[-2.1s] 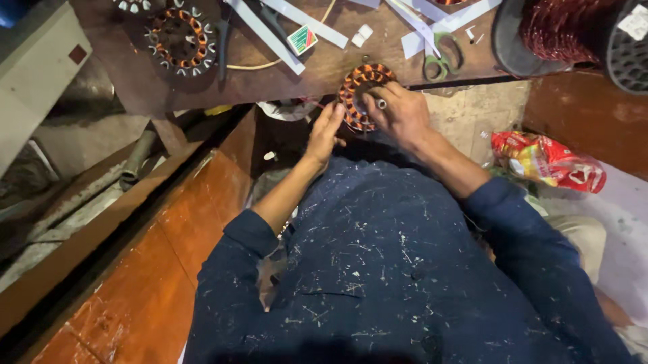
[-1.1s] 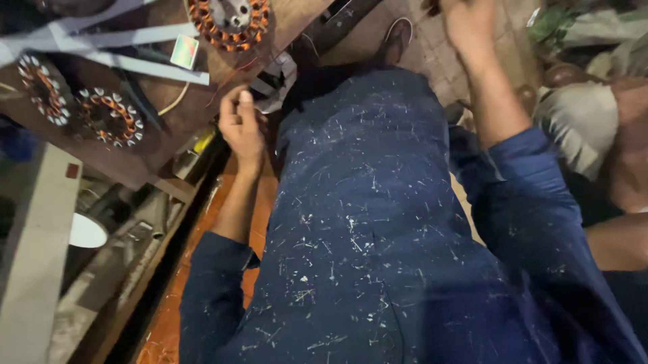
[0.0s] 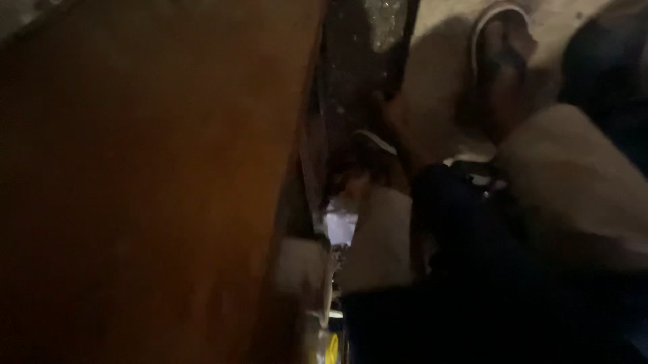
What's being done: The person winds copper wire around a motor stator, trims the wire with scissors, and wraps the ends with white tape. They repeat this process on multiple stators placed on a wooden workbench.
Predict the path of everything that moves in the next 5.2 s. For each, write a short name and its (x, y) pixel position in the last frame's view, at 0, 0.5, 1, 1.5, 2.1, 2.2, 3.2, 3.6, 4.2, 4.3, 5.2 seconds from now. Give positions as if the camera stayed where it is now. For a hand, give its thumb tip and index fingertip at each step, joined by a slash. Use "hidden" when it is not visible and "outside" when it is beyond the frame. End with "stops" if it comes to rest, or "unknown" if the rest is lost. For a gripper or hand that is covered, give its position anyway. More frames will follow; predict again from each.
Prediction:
left hand: (275, 327)/(263, 327) (299, 333)/(289, 333) (298, 343)/(278, 336) (155, 339)/(157, 316) outside outside outside/(29, 360) outside unknown
right hand: (360, 101)/(368, 94) (377, 88)/(381, 79) (324, 254)/(322, 244) (160, 335)/(150, 312) outside outside (59, 347)/(75, 341) (66, 306)/(83, 294) outside outside (64, 318)/(32, 324)

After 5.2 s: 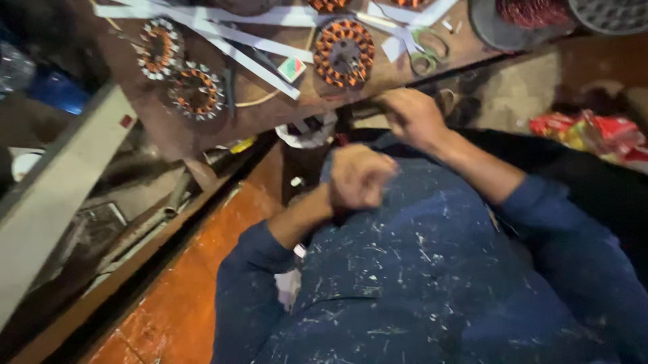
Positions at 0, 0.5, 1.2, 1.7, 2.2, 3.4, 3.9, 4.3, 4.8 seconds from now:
thin red lead wire: (385, 182) (348, 104) (358, 100) (357, 101) (356, 99) (356, 100) (356, 94) (355, 94) (363, 98)
left hand: (393, 168)/(393, 166) (349, 113)/(345, 98) (357, 103)/(358, 94) (356, 102)/(357, 95) (350, 103)/(355, 93) (349, 106)/(355, 94) (351, 104)/(356, 92) (352, 100)/(354, 91) (358, 102)/(359, 94)
right hand: (389, 108)/(380, 92) (366, 101)/(366, 76) (364, 100)/(370, 96) (362, 101)/(367, 94) (357, 96)/(366, 94) (361, 96)/(371, 99) (362, 93)/(369, 99) (363, 96)/(371, 96) (370, 101)/(383, 104)

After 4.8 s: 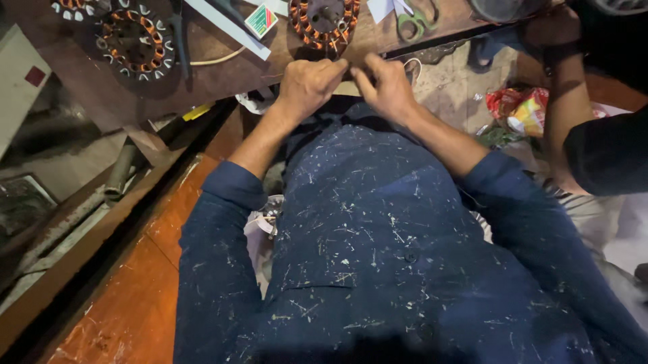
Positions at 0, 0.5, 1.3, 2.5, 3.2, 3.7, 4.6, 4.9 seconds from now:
thin red lead wire: (347, 67) (346, 59) (330, 64) (332, 72) (302, 60) (304, 60) (300, 53) (300, 53)
left hand: (342, 72)/(344, 62) (343, 75)/(344, 62) (341, 70)/(332, 50) (324, 73)/(329, 63) (266, 48)/(263, 52) (260, 60)/(264, 51) (274, 181)/(281, 187) (266, 149)/(259, 139)
right hand: (354, 71)/(368, 76) (350, 71)/(358, 71) (372, 39)/(375, 25) (343, 63)/(346, 60) (342, 55)/(340, 68) (341, 61)/(346, 59) (404, 75)/(403, 87) (429, 68)/(427, 57)

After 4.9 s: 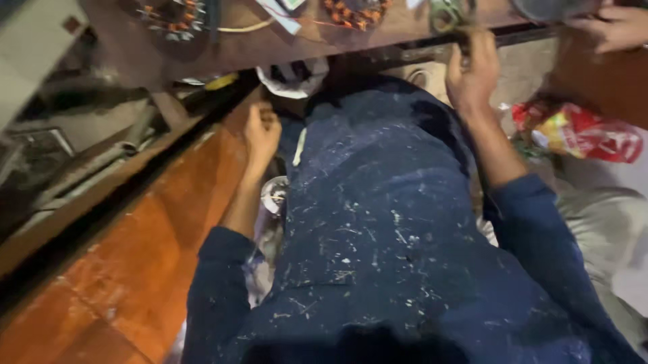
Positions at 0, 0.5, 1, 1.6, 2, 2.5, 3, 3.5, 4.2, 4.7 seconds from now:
green-handled scissors: (448, 14) (448, 14) (448, 14) (448, 14) (448, 14) (448, 14) (448, 14) (448, 14) (448, 14) outside
wooden drawer: hidden (466, 40) (496, 71) (502, 31) stops
long white sleeve tubing: hidden hidden (528, 58) (528, 58) (523, 57) (519, 55) (514, 53) (461, 60) (453, 79) (431, 88)
left hand: (277, 123)/(272, 112) (332, 152)/(324, 141) (362, 198)/(356, 194) (373, 206)/(367, 201) (381, 192)/(375, 186) (415, 150)/(408, 142) (497, 110)/(490, 105) (428, 46)/(414, 29) (417, 35)/(416, 29) (397, 80)/(394, 65)
right hand: (457, 57)/(457, 45) (436, 41)/(452, 36) (464, 76)/(473, 76) (495, 35)/(506, 32) (503, 32)/(514, 24) (503, 26)/(504, 25) (531, 42)/(516, 44) (508, 59)/(495, 68) outside outside

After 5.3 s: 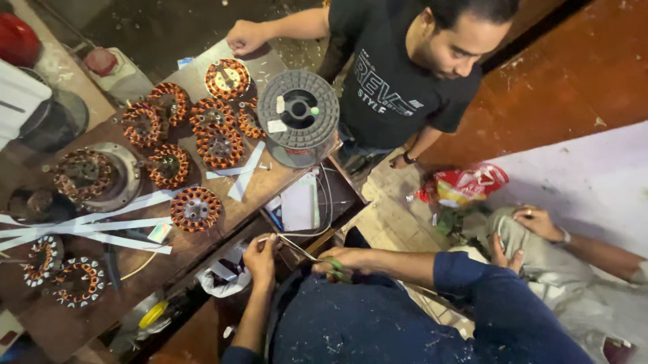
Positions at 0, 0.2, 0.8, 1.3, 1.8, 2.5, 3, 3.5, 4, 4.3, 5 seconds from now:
green-handled scissors: (322, 263) (311, 259) (300, 257) (300, 245) (300, 243) (297, 245) (321, 256) (313, 244) (312, 251) (312, 252) (317, 257)
long white sleeve tubing: (309, 235) (309, 228) (308, 221) (316, 220) (317, 218) (312, 218) (313, 215) (293, 215) (291, 216) (291, 220) (298, 225)
short white sleeve pieces: hidden hidden hidden hidden hidden hidden (253, 229) (277, 244) (274, 246) (274, 253) (277, 258)
left hand: (272, 237)/(271, 236) (274, 231)/(273, 229) (274, 223)/(275, 219) (277, 227)/(279, 222) (278, 228)/(279, 223) (277, 227)/(279, 223) (259, 234)/(266, 233) (273, 251)/(279, 251) (271, 253)/(277, 245) (270, 259)/(277, 248) (272, 265)/(276, 254)
right hand: (314, 272)/(314, 271) (306, 257)/(302, 267) (295, 251)/(289, 257) (290, 244)/(281, 255) (293, 240)/(284, 251) (290, 239)/(281, 252) (311, 252)/(311, 267) (303, 274)/(314, 247) (300, 277)/(305, 248) (306, 277)/(306, 247) (313, 280)/(311, 256)

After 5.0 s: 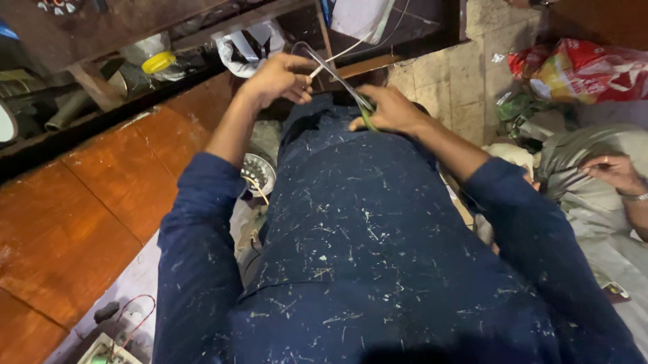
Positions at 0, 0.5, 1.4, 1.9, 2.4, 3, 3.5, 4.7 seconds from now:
thin red lead wire: hidden hidden hidden hidden hidden outside (247, 49) outside
green-handled scissors: (358, 101) (357, 86) (354, 87) (363, 79) outside stops
long white sleeve tubing: (356, 43) (338, 46) (343, 35) (373, 15) outside stops
short white sleeve pieces: (315, 73) (302, 46) (315, 65) (320, 68) (312, 33) outside (263, 19) outside
left hand: (305, 78)/(315, 66) (303, 54)/(307, 53) (306, 72)/(320, 57) (310, 76)/(323, 58) (309, 50)/(295, 13) outside (223, 8)/outside outside
right hand: (351, 130)/(356, 98) (339, 81)/(347, 95) (341, 102)/(347, 99) (355, 106)/(354, 66) (322, 25)/(323, 11) outside (258, 10)/(257, 18) outside

